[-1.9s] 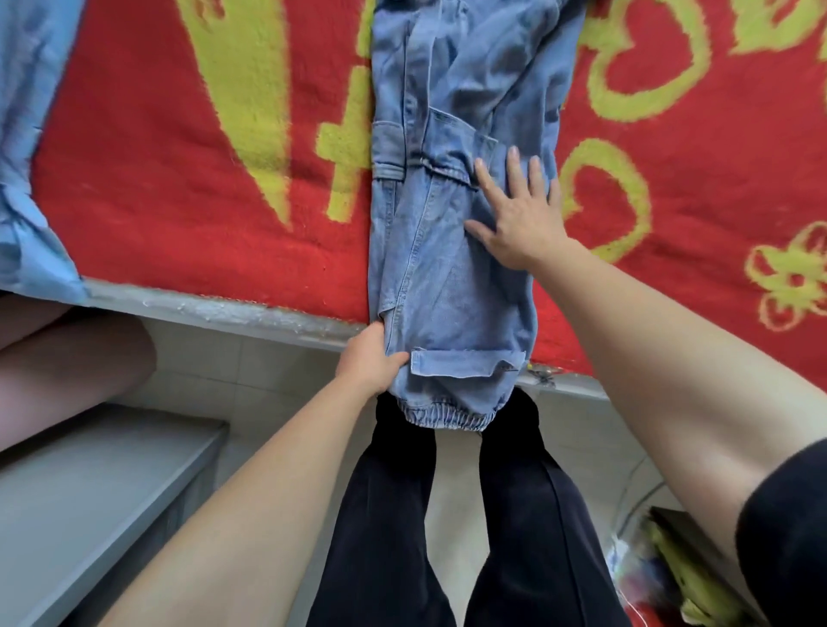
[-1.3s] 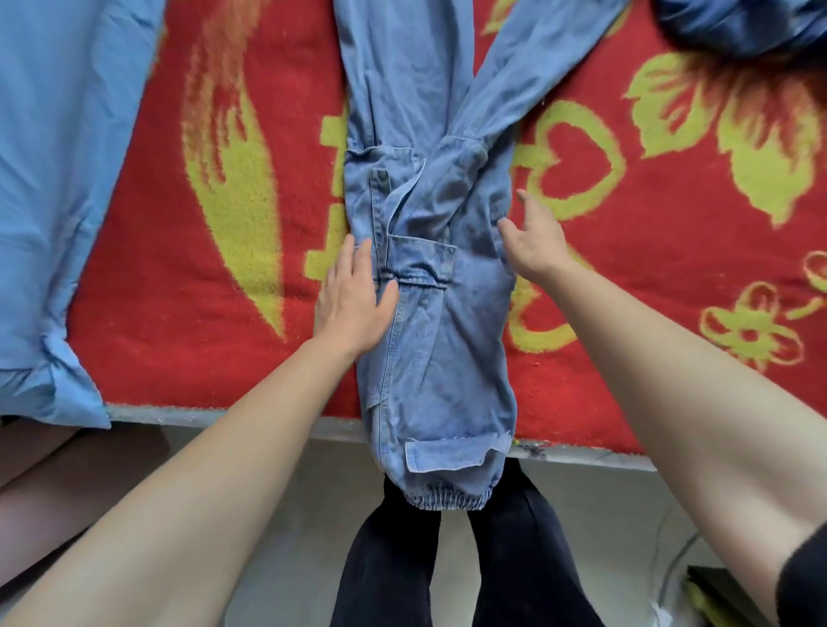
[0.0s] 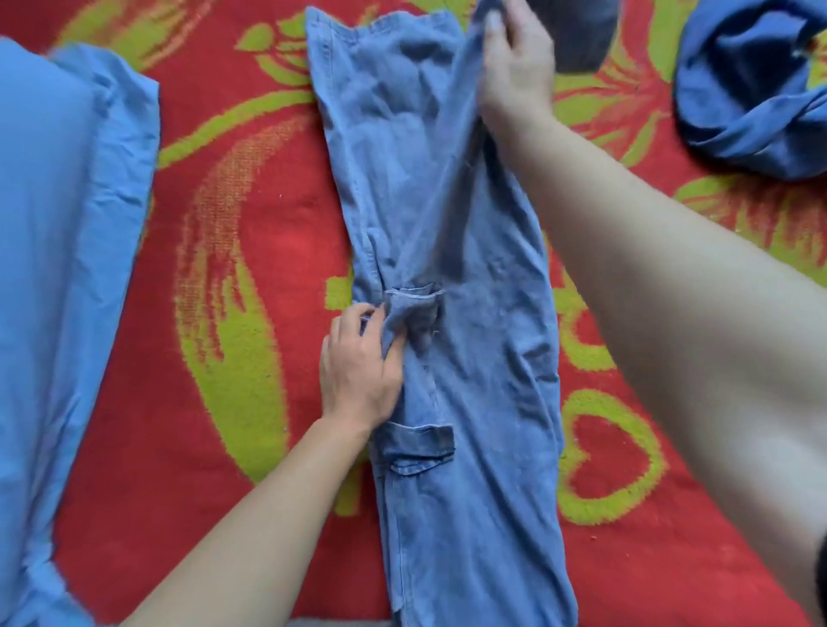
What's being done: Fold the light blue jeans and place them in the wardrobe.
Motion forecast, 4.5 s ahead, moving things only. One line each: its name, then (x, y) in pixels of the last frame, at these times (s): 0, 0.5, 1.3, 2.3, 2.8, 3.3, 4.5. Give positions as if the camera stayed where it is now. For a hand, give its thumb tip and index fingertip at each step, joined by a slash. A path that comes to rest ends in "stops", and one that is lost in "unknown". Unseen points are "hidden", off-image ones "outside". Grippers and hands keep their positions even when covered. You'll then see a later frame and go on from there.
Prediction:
light blue jeans: (459, 336) (440, 339) (450, 338) (448, 336) (436, 332) (436, 332) (447, 458)
left hand: (400, 327)/(386, 312) (380, 291)/(352, 286) (330, 250)/(300, 218) (323, 246)/(294, 211) (305, 227)/(288, 208) (401, 341)/(383, 298) outside
right hand: (492, 31)/(482, 23) (453, 163)/(481, 144) (341, 95)/(378, 94) (361, 159)/(369, 110) (427, 256)/(433, 214) (468, 359)/(489, 311) outside

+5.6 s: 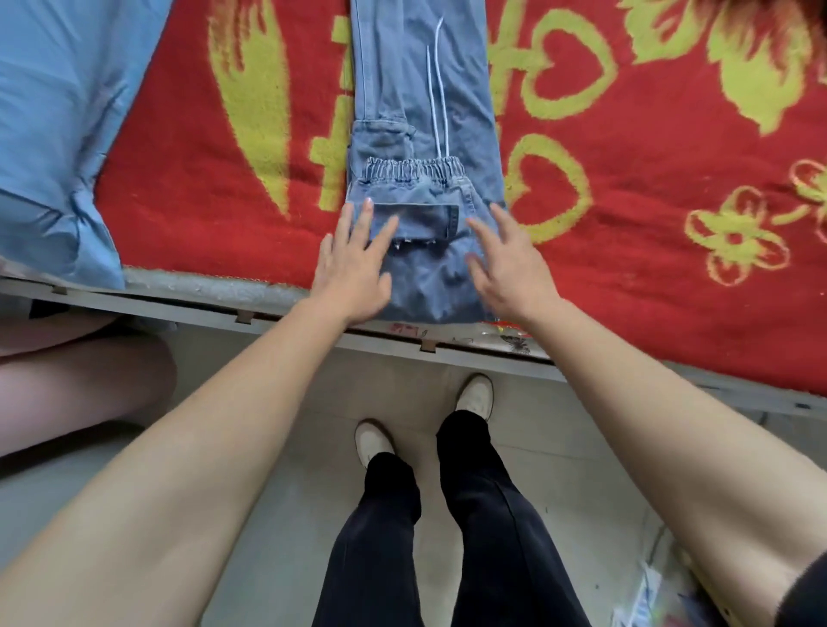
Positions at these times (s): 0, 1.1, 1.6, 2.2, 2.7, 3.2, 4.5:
light blue jeans: (424, 175) (429, 173) (425, 179) (431, 147) (428, 147) (432, 153) (436, 166)
left hand: (387, 272)/(387, 212) (400, 307)/(400, 234) (383, 281)/(406, 241) (377, 153)/(363, 131) (400, 179)/(386, 151) (393, 91)/(381, 87) (401, 143)/(409, 129)
right hand: (467, 254)/(472, 217) (459, 310)/(460, 250) (482, 293)/(464, 270) (510, 127)/(517, 94) (462, 207)/(460, 164) (451, 103)/(454, 73) (453, 238)/(445, 168)

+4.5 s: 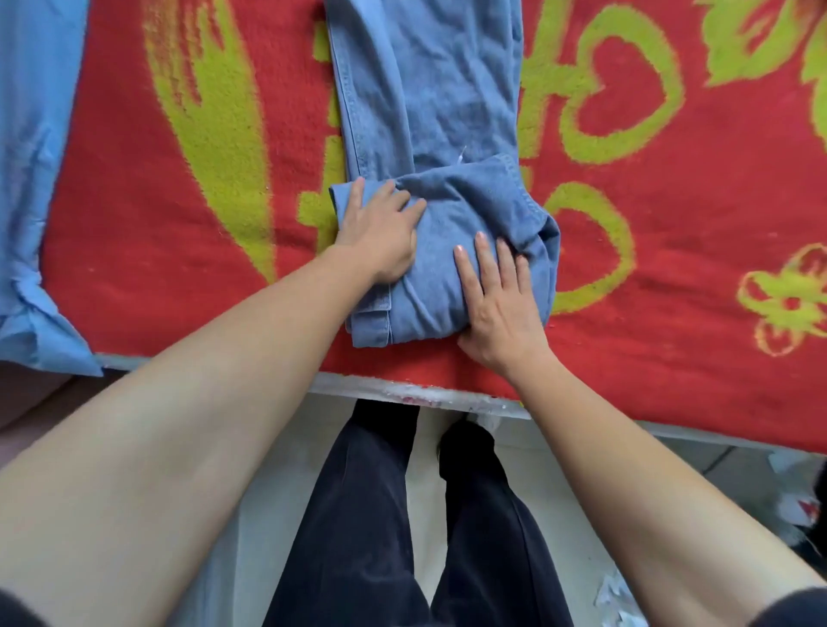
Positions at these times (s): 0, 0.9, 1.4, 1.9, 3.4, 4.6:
light blue jeans: (446, 207) (449, 206) (411, 164) (404, 153) (421, 241) outside
left hand: (411, 225)/(419, 197) (316, 149)/(357, 189) (363, 145)/(335, 146) (364, 129)/(326, 138) (366, 237)/(378, 200) outside
right hand: (474, 333)/(465, 254) (479, 85)/(479, 22) (468, 171)/(521, 118) (436, 146)/(458, 101) (482, 224)/(474, 186) outside

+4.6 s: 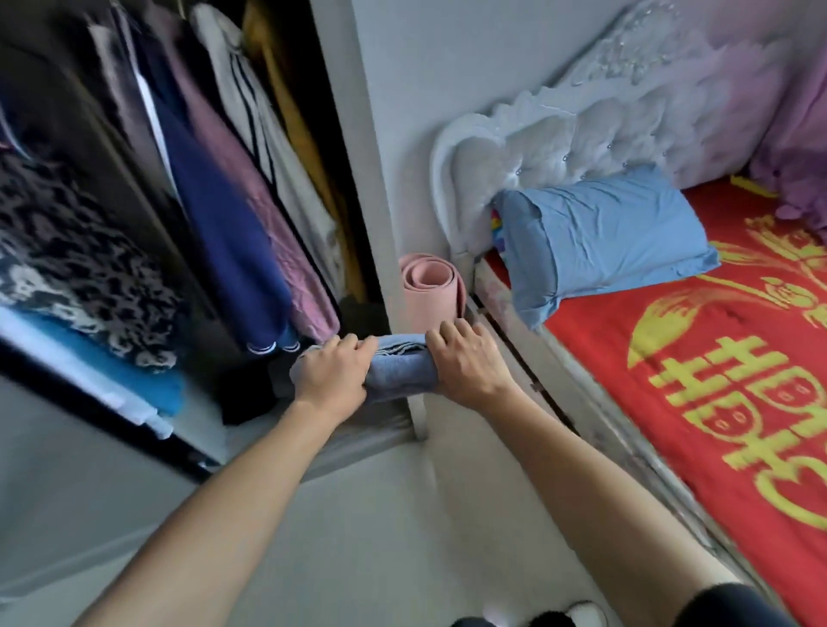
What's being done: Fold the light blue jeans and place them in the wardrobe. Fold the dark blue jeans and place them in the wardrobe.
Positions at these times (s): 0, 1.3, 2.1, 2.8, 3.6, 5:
light blue jeans: (398, 368) (187, 410) (252, 401) (224, 397) (191, 388) hidden
left hand: (356, 384)/(367, 346) (154, 414)/(169, 399) (244, 419)/(240, 416) (218, 423)/(215, 406) (210, 408)/(201, 391) (498, 484)/(524, 365)
right hand: (440, 385)/(444, 354) (207, 409)/(219, 388) (267, 410)/(270, 418) (249, 419)/(245, 398) (240, 403)/(249, 384) outside

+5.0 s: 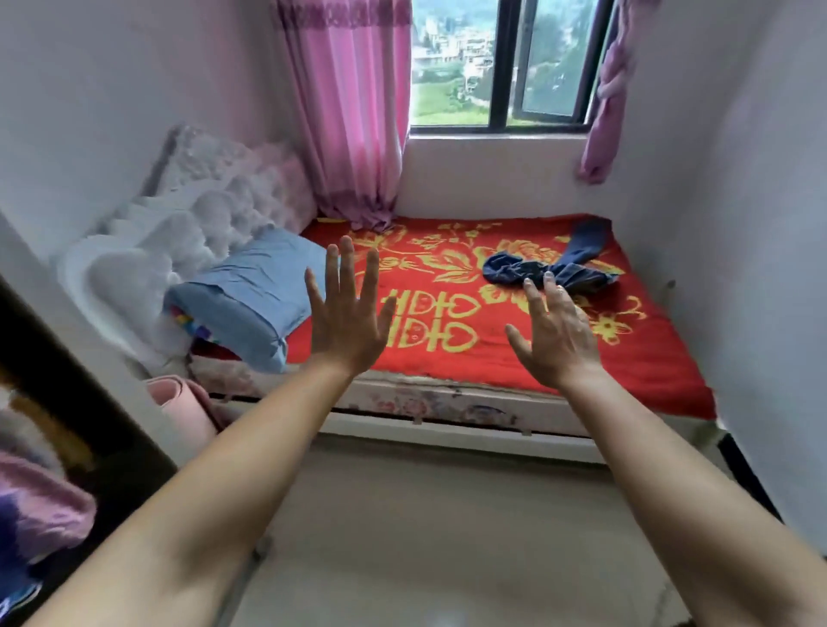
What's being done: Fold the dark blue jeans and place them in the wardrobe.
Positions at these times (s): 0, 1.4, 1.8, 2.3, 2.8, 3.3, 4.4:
dark blue jeans: (556, 269) (556, 269) (556, 269) (562, 281) (566, 309) (554, 323) (558, 289)
left hand: (392, 294)/(368, 251) (586, 263)/(579, 247) (580, 305)/(575, 294) (568, 329)/(567, 325) (556, 285)/(543, 285) (587, 309)/(599, 297) (541, 231)/(523, 232)
right hand: (508, 325)/(534, 280) (634, 287)/(648, 276) (621, 298)/(633, 296) (609, 276)/(613, 279) (589, 335)/(588, 335) (582, 362)/(580, 358) (606, 268)/(630, 248)

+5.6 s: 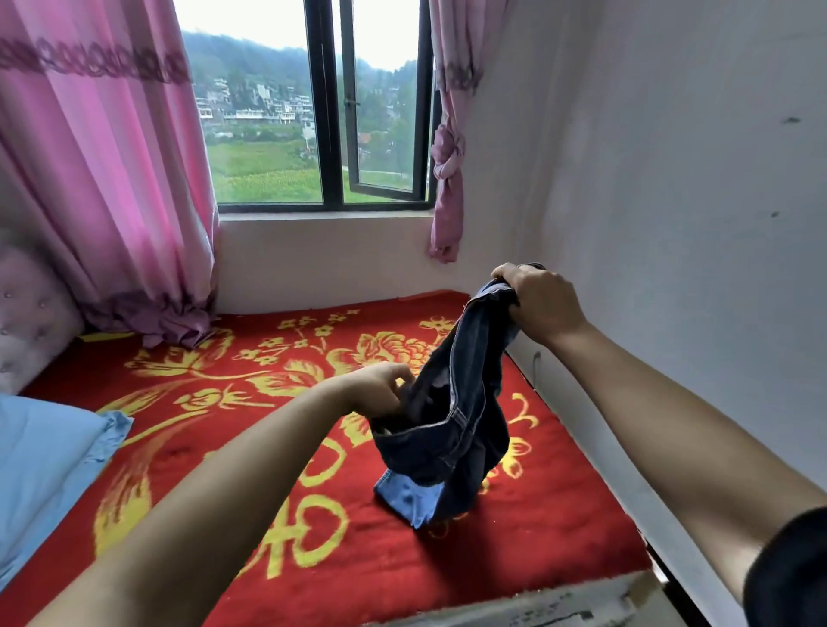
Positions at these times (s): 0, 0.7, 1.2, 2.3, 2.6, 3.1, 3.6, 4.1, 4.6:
dark blue jeans: (446, 414) (380, 381) (348, 337) (352, 284) (359, 407) (358, 544) (354, 555) (363, 518) (328, 479)
left hand: (401, 406)/(413, 392) (285, 279)/(281, 266) (212, 233)/(205, 219) (219, 70)/(178, 68) (304, 343)/(275, 341) outside/(287, 610) outside (283, 564)/(293, 519) (229, 396)/(230, 403)
right hand: (515, 298)/(497, 277) (520, 307)/(511, 309) (461, 229)/(470, 205) (522, 156)/(522, 140) (477, 350)/(474, 342) (459, 550)/(470, 543) (490, 576)/(478, 568) (435, 475)/(437, 474) (441, 419)/(447, 421)

